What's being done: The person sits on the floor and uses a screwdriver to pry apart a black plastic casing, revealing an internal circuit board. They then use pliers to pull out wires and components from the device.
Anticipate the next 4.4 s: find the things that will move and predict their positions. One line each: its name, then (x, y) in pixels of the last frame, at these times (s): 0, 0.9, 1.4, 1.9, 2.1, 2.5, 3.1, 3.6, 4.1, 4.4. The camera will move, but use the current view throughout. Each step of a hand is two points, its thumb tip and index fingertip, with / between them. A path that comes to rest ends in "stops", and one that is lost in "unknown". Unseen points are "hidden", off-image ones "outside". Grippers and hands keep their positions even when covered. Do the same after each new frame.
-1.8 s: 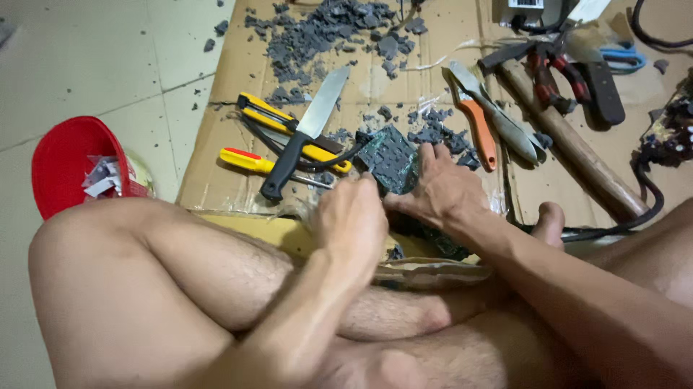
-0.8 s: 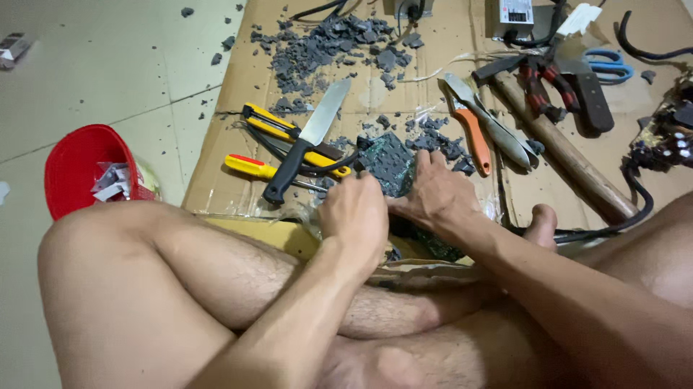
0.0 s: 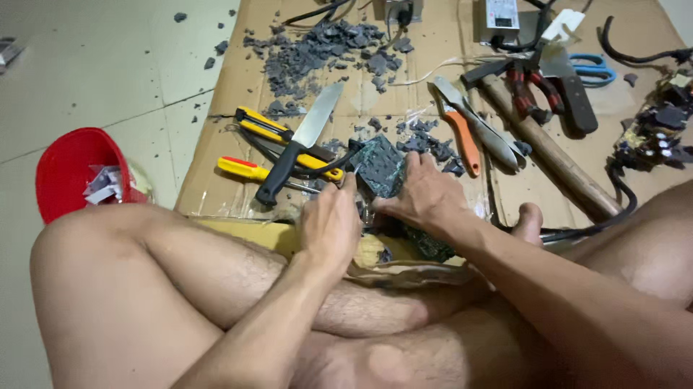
green circuit board with dark potting and cables: (388, 176) (388, 192) (384, 192) (379, 193) (381, 190) (371, 178) (364, 152) (385, 215) (381, 204) (392, 216)
small screwdriver with amber handle: (354, 176) (351, 193) (333, 204) (345, 202) (354, 198) hidden hidden hidden hidden (352, 176)
left hand: (347, 213)/(350, 183) (344, 225)/(349, 206) (335, 221)/(344, 210) (343, 222)/(346, 209) (366, 221)/(359, 213) (373, 211)/(368, 207) (356, 164)/(356, 184) (361, 185)/(354, 191) (374, 204)/(364, 213) (349, 194)/(348, 183)
right hand: (370, 203)/(412, 175) (376, 225)/(407, 181) (378, 228)/(408, 179) (362, 227)/(406, 181) (365, 227)/(405, 183) (393, 188)/(397, 175) (395, 198)/(394, 178) (372, 201)/(385, 184) (373, 197)/(383, 186) (381, 194)/(390, 182)

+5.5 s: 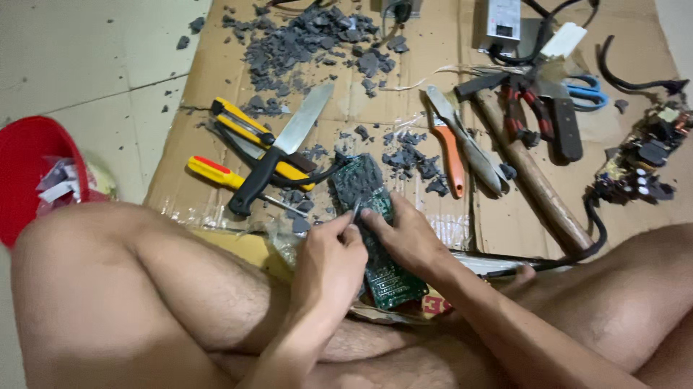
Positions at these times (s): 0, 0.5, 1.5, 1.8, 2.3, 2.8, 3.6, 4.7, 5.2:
green circuit board with dark potting and cables: (377, 232) (369, 198) (373, 227) (375, 227) (377, 223) (371, 224) (363, 193) (365, 204) (367, 223)
small screwdriver with amber handle: (354, 214) (358, 207) (355, 207) (354, 207) (354, 218) (333, 202) hidden hidden hidden
left hand: (349, 227)/(354, 216) (371, 226)/(372, 208) (353, 207)/(355, 202) (351, 222)/(354, 215) (357, 239)/(358, 223) (336, 222)/(344, 215) (360, 214)/(357, 205) (356, 232)/(368, 227) (353, 203)/(367, 203)

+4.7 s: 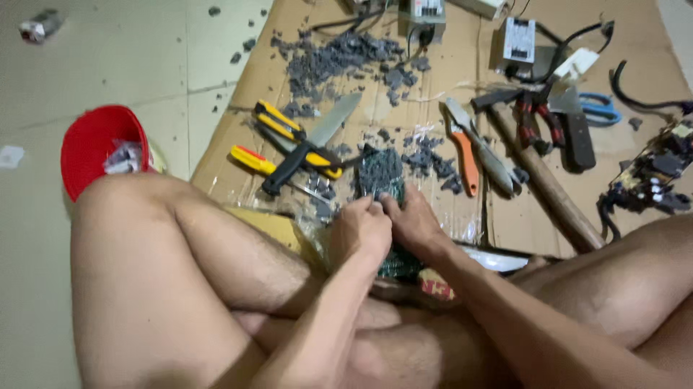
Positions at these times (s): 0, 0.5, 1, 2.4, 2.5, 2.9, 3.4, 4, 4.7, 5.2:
green circuit board with dark potting and cables: (384, 192) (385, 211) (384, 210) (379, 182) (381, 183) (382, 183) (382, 181) (383, 211) stops
small screwdriver with amber handle: hidden hidden (367, 196) (373, 199) (373, 199) (375, 199) (369, 207) (361, 216) (359, 202) (331, 187)
left hand: (375, 208)/(386, 209) (373, 189)/(386, 191) (363, 208)/(366, 200) (384, 197)/(386, 204) (382, 200)/(386, 207) (390, 194)/(395, 212) (393, 195)/(397, 207) (353, 196)/(366, 207) (355, 199)/(357, 197) (350, 195)/(336, 198)

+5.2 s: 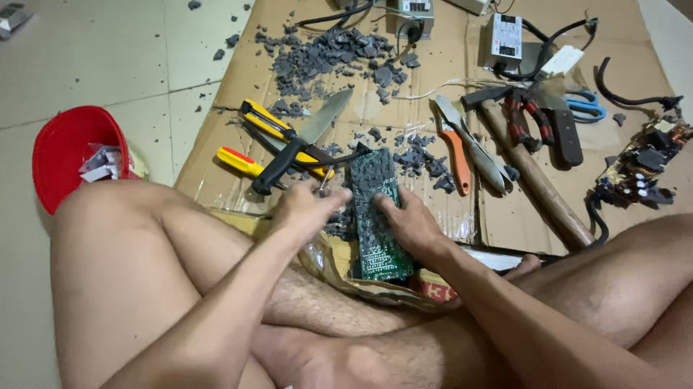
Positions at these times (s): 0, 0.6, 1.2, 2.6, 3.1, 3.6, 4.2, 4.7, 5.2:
green circuit board with dark potting and cables: (379, 214) (382, 212) (380, 208) (377, 179) (371, 209) (374, 208) (376, 211) stops
small screwdriver with amber handle: (323, 188) (372, 150) (361, 144) hidden (373, 196) hidden hidden (405, 185) (392, 170)
left hand: (342, 196)/(328, 199) (381, 186)/(354, 177) (352, 173)/(354, 175) (380, 194)/(375, 207) (344, 215)/(346, 205) (352, 178)/(352, 173) (339, 175)/(333, 174) (372, 204)/(375, 201) (350, 195)/(362, 189)
right hand: (372, 196)/(382, 202) (374, 188)/(379, 195) (379, 192)/(387, 200) (371, 193)/(381, 196) (374, 191)/(382, 197) (372, 190)/(383, 194) (372, 191)/(378, 193) (378, 188)/(382, 186) (375, 190)/(382, 189)

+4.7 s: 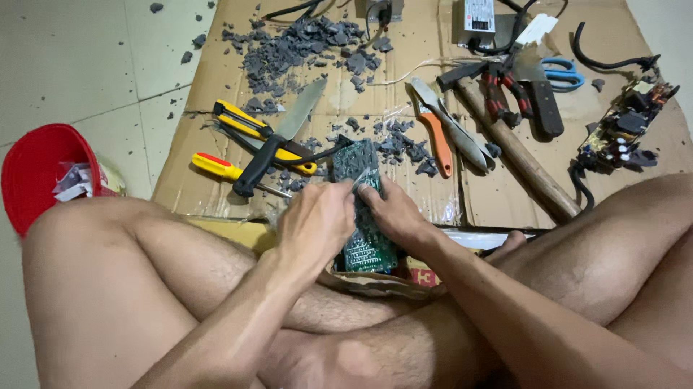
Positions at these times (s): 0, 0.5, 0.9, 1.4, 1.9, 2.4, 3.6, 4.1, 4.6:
green circuit board with dark potting and cables: (364, 206) (361, 205) (363, 205) (369, 216) (374, 187) stops
small screwdriver with amber handle: (357, 184) (344, 169) (297, 167) (334, 146) (305, 197) (289, 186) (289, 186) (289, 186) (280, 188)
kitchen knife with black handle: (280, 136) (280, 136) (280, 136) (280, 136) (280, 136) (276, 121) (355, 173) (250, 148) (254, 139)
left hand: (348, 202)/(353, 198) (326, 194)/(339, 187) (302, 188)/(311, 169) (324, 185)/(332, 175) (292, 197)/(288, 201) (270, 168)/(263, 138) (343, 184)/(321, 193) (246, 179)/(230, 162) (280, 209)/(271, 193)
right hand: (355, 184)/(361, 181) (353, 186)/(361, 183) (354, 183)/(366, 185) (347, 200)/(362, 198) (365, 182)/(382, 172) (374, 187)/(386, 164) (372, 192)/(400, 174) (371, 203)/(396, 176) (370, 205)/(394, 181)

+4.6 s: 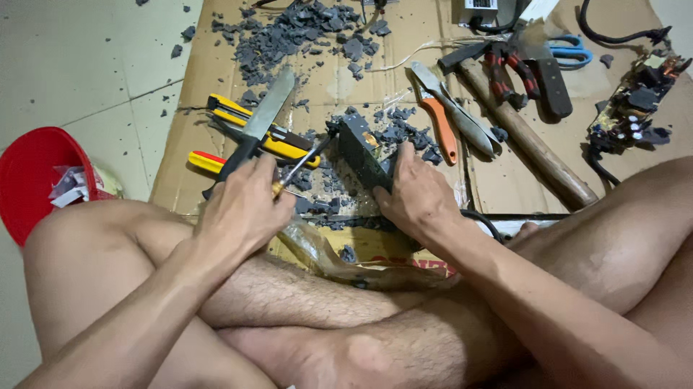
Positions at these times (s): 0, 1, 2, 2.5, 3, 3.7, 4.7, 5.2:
green circuit board with dark potting and cables: (375, 173) (373, 183) (375, 191) stops
small screwdriver with amber handle: (285, 182) (261, 202) hidden hidden hidden (276, 177) (265, 176) (262, 164)
left hand: (284, 203)/(273, 186) (297, 207)/(295, 207) (302, 193)/(298, 217) (315, 184)/(306, 190) (315, 188)/(308, 186) (301, 192)/(303, 203) (302, 189)/(303, 196) (295, 194)/(301, 204)
right hand: (376, 194)/(399, 169) (361, 200)/(380, 170) (350, 206)/(366, 161) (351, 211)/(366, 166) (356, 215)/(365, 167) stops

